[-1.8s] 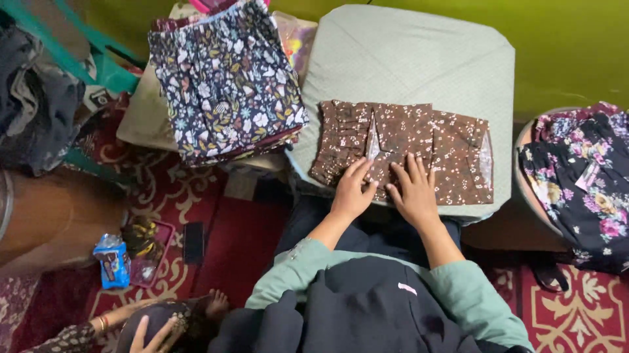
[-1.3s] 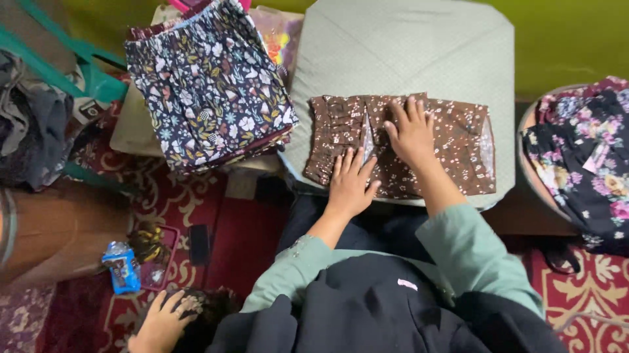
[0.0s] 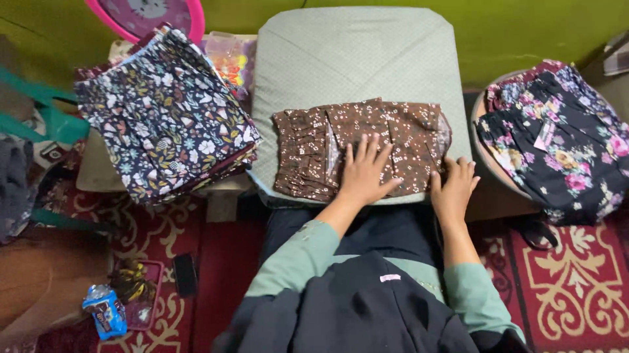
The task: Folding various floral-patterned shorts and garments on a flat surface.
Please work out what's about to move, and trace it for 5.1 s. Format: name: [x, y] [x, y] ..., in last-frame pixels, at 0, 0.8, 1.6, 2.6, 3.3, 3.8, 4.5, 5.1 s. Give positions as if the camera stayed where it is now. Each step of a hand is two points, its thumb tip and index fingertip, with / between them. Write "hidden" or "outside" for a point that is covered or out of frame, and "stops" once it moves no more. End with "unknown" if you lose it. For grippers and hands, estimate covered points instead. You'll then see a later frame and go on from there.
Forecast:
brown floral shorts: [361, 151] [346, 149] [340, 152] [349, 153] [347, 156] [349, 152] [347, 153] [392, 106]
left hand: [400, 182]/[390, 145] [388, 181]/[383, 153] [393, 185]/[382, 198] [403, 221]/[394, 215] [409, 239]/[399, 210] [394, 197]/[390, 196] [349, 164]/[343, 151] [316, 95]/[340, 103]
right hand: [432, 175]/[446, 160] [400, 139]/[411, 98] [389, 110]/[389, 104] [401, 85]/[399, 87] [395, 100]/[394, 81] [393, 95]/[393, 88] [394, 147]/[406, 142] [390, 161]/[382, 164]

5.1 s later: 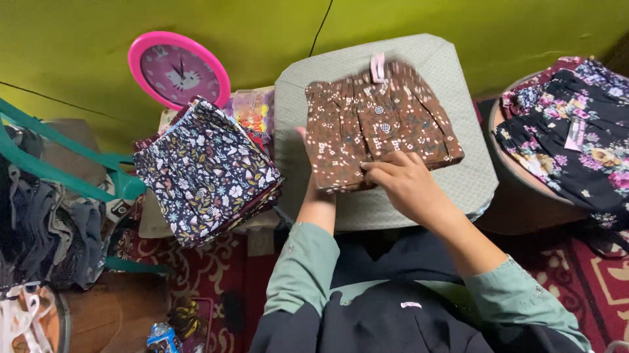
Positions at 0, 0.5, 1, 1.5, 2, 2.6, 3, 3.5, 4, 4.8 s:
brown floral shorts: [378, 126] [378, 164] [374, 164] [376, 168] [382, 173] [192, 163] [195, 171] [209, 163] stops
left hand: [311, 128]/[337, 129] [330, 137]/[304, 133] [380, 185]/[354, 156] [363, 192]/[339, 172] [352, 194]/[325, 164] [170, 207]/[104, 193] [185, 185]/[133, 176] [195, 161]/[161, 153] [199, 164]/[166, 157] [230, 133]/[179, 116]
right hand: [378, 178]/[371, 181] [391, 208]/[385, 205] [378, 172]/[386, 146] [401, 162]/[402, 150] [417, 166]/[409, 139] [259, 139]/[228, 105] [233, 149]/[210, 123] [199, 172]/[187, 138] [203, 176]/[195, 141] [409, 172]/[412, 139]

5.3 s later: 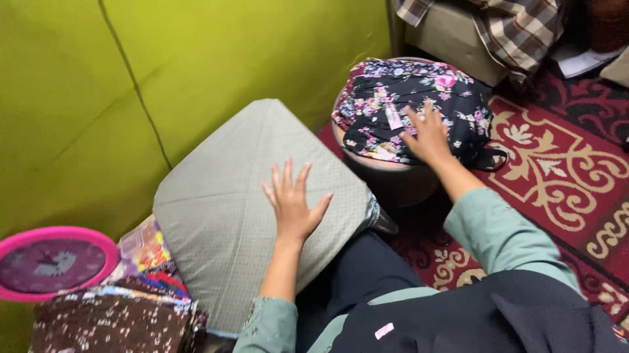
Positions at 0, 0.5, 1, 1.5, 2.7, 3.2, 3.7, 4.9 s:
black shorts with pink flowers: [418, 113] [418, 113] [424, 95] [367, 86] [286, 216] [294, 210] [293, 215] [248, 169]
left hand: [332, 197]/[311, 166] [375, 143]/[364, 116] [383, 112]/[376, 108] [281, 82]/[278, 79] [242, 301]/[242, 283] [232, 232]/[222, 215] [224, 237]/[221, 219] [158, 226]/[163, 215]
right hand: [402, 137]/[405, 109] [402, 136]/[398, 125] [397, 143]/[401, 120] [460, 120]/[450, 103] [359, 197]/[349, 187] [307, 149]/[293, 142] [321, 170]/[314, 166] [298, 92]/[289, 91]

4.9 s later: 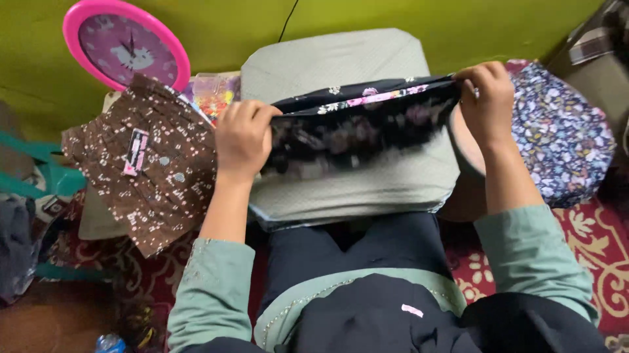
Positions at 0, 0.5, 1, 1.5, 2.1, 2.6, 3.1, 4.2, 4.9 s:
black shorts with pink flowers: [359, 123] [344, 154] [345, 166] [346, 166] [343, 166] [342, 183] [341, 175] [339, 174] [347, 170]
left hand: [263, 119]/[275, 112] [283, 202]/[288, 202] [282, 220]/[289, 210] [332, 186]/[321, 159] [351, 193]/[326, 152] [295, 169]/[295, 155] [290, 184]/[284, 178] [295, 178]/[282, 170] [313, 200]/[292, 177]
right hand: [464, 84]/[460, 77] [425, 186]/[414, 176] [426, 198]/[422, 194] [426, 203]/[421, 196] [420, 195]/[418, 191] [331, 189]/[333, 172] [349, 169]/[347, 150] [315, 239]/[312, 193] [428, 172]/[442, 159]

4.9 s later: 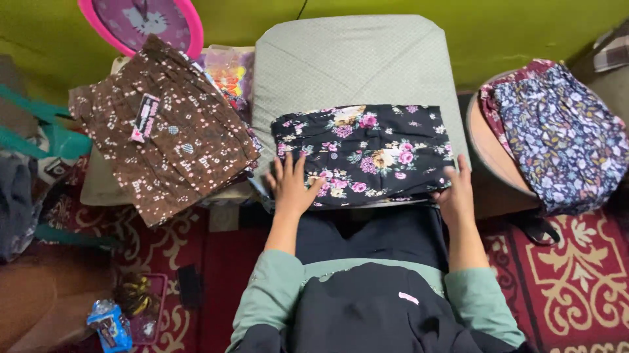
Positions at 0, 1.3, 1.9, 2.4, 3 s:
left hand: [323, 182]/[304, 156] [315, 184]/[294, 154] [350, 193]/[330, 160] stops
right hand: [445, 165]/[462, 153] [383, 173]/[400, 148] [350, 187]/[363, 156] stops

